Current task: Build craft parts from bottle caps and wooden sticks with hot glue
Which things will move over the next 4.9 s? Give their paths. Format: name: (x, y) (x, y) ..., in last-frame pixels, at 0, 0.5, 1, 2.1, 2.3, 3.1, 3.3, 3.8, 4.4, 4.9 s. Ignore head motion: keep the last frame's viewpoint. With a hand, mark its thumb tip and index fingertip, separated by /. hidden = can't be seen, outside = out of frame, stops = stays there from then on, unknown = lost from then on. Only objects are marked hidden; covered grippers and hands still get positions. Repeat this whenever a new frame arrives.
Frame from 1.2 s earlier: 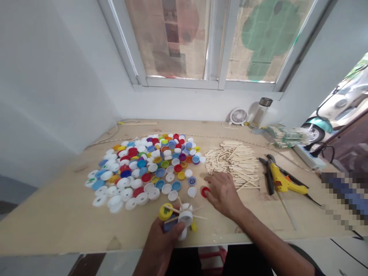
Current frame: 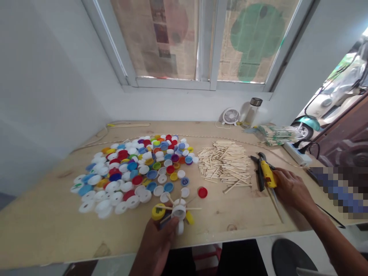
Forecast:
bottle cap and stick wheel: (179, 212) (177, 211) (178, 216) (179, 217) (179, 216) (173, 217) (171, 216) (164, 214) (153, 214) (141, 220)
yellow hot glue gun: (269, 175) (254, 195) (223, 237) (222, 230) (223, 230) (236, 217) (257, 204) (269, 177) (268, 176) (267, 179)

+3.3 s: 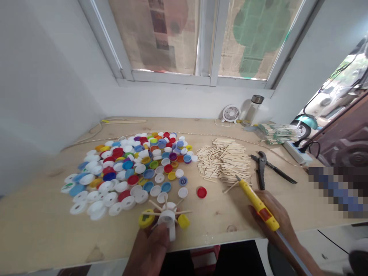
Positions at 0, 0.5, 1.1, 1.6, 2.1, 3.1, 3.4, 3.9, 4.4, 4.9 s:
bottle cap and stick wheel: (169, 219) (162, 216) (150, 216) (138, 223) (143, 220) (142, 220) (143, 219) (144, 218) (155, 220) (165, 222)
yellow hot glue gun: (260, 206) (270, 177) (270, 176) (271, 180) stops
orange bottle cap: (174, 164) (174, 164) (174, 164) (174, 164) (174, 164) (174, 164) (174, 164) (178, 168) (194, 192) (190, 207)
right hand: (252, 207)/(250, 201) (275, 179)/(270, 175) (269, 182)/(263, 170) (188, 177)/(185, 175) (178, 176)/(181, 172) (175, 176)/(176, 171) (174, 172)/(176, 165) (177, 172)/(179, 166) (193, 194)/(194, 191) (189, 213)/(183, 200)

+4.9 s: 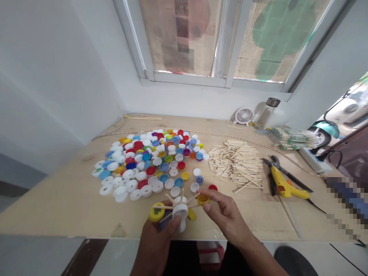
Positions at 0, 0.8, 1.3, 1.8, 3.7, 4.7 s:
bottle cap and stick wheel: (180, 211) (184, 211) (196, 221) (200, 210) (163, 209) hidden
orange bottle cap: (203, 199) (203, 204) (213, 223) hidden (173, 222) hidden
red bottle cap: (181, 165) (181, 165) (181, 165) (181, 165) (181, 165) (208, 203)
left hand: (183, 215)/(172, 201) (184, 214)/(176, 203) (199, 226)/(194, 212) (192, 222)/(194, 201) (165, 208)/(164, 204) unknown
right hand: (202, 205)/(197, 193) (203, 214)/(199, 198) (200, 231)/(198, 211) (203, 216)/(202, 206) (183, 171)/(182, 163) (207, 208)/(207, 202)

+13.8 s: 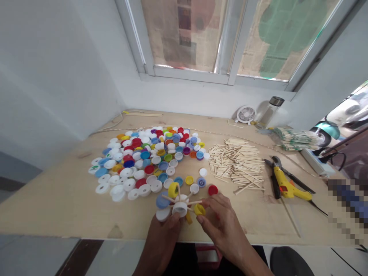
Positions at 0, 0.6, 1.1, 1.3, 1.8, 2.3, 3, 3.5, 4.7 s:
bottle cap and stick wheel: (180, 209) (181, 209) (185, 210) (193, 217) (193, 219) (179, 217) (135, 217) (86, 221) (142, 217)
orange bottle cap: (189, 219) (189, 219) (191, 223) (192, 231) (183, 235) hidden hidden hidden hidden
yellow bottle cap: (200, 209) (199, 210) (202, 215) (206, 227) (199, 237) (183, 236) (153, 230) (113, 227) (154, 227)
left hand: (182, 210)/(182, 202) (185, 209)/(184, 202) (187, 211)/(186, 204) (194, 220)/(192, 211) (188, 231)/(191, 207) (180, 223)/(185, 206) (134, 219)/(137, 213) (86, 222)/(100, 210) (135, 218)/(144, 208)
right hand: (200, 217)/(196, 209) (199, 216)/(196, 208) (206, 217)/(205, 200) (204, 219)/(202, 206) (196, 219)/(200, 216) (181, 219)/(185, 214) (172, 218)/(164, 225) (251, 164)/(244, 173) (154, 170)/(155, 170)

